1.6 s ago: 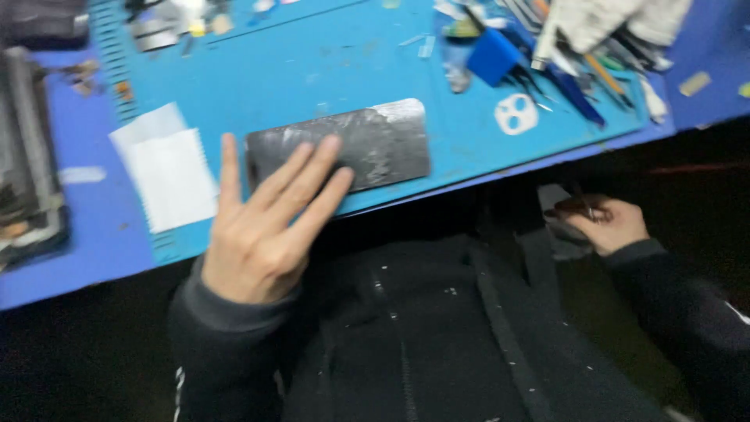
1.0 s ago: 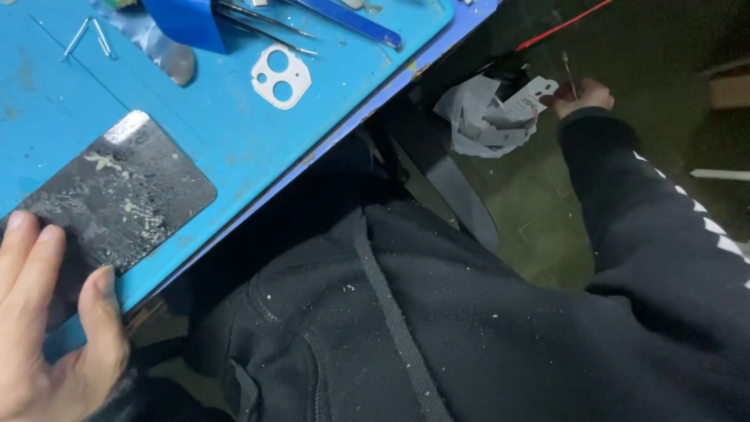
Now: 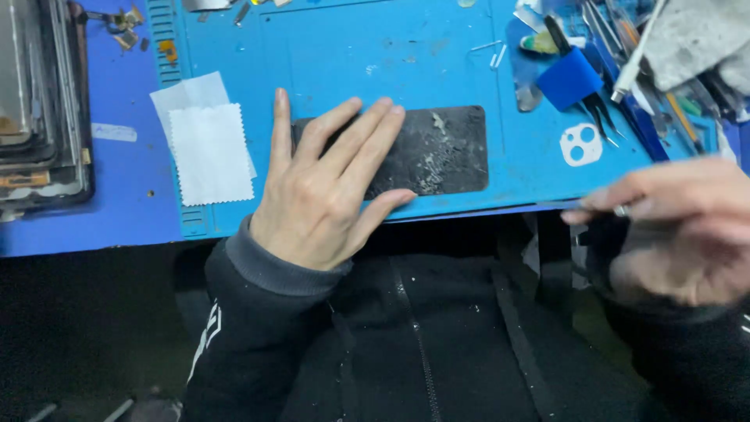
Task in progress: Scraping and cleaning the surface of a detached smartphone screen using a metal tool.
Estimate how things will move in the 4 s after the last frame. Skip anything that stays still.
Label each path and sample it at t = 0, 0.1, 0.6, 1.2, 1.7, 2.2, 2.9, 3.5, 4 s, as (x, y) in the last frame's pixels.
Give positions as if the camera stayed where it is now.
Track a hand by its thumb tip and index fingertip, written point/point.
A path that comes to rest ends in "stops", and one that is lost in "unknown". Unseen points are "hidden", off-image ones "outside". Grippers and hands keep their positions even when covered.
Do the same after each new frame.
metal scraper tool: (633, 211) (621, 136) (590, 125) (597, 120) (595, 119) (593, 116) (591, 119) stops
left hand: (408, 199)/(397, 110) (404, 205)/(396, 110) (397, 187)/(398, 126) (428, 188)/(412, 117) (423, 187)/(415, 121) (420, 184)/(412, 118) (421, 187)/(408, 119) (419, 182)/(406, 115) (414, 182)/(413, 110)
right hand: (638, 241)/(639, 213) (605, 139)/(595, 130) (528, 123)/(564, 123) (542, 110)/(583, 111) (532, 111)/(574, 110) (532, 110)/(573, 109) (530, 109)/(572, 114) (524, 116)/(565, 113) (527, 116)/(567, 117)

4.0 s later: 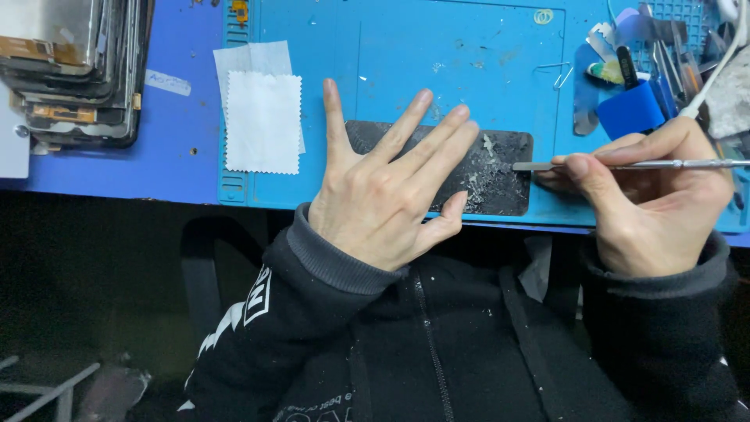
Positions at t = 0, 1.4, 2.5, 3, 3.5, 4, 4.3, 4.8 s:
metal scraper tool: (645, 165) (634, 180) (628, 209) (625, 211) (629, 210) (627, 211) (629, 210) (640, 208)
right hand: (581, 149)/(621, 155) (569, 160)/(610, 170) (564, 178)/(604, 189) (552, 176)/(598, 188) (559, 178)/(606, 182) (550, 179)/(595, 189) (552, 177)/(596, 187) (550, 179)/(585, 190)

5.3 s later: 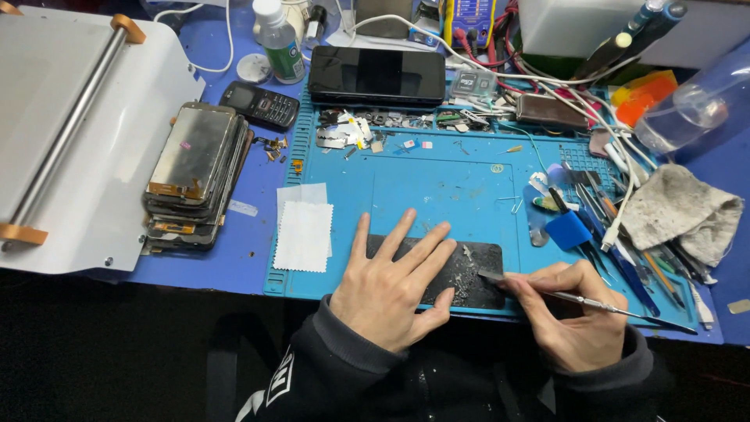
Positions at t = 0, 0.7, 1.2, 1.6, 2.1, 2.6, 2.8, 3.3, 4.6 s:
metal scraper tool: (586, 302) (577, 301) (568, 299) (568, 292) (559, 287) (569, 287) (562, 287) (562, 286) (575, 271)
right hand: (517, 281)/(540, 289) (518, 276)/(552, 287) (518, 276)/(541, 280) (519, 273)/(547, 281) (510, 274)/(535, 276) (521, 270)/(548, 279) (511, 273)/(537, 278) (511, 270)/(536, 276) (532, 268)/(563, 257)

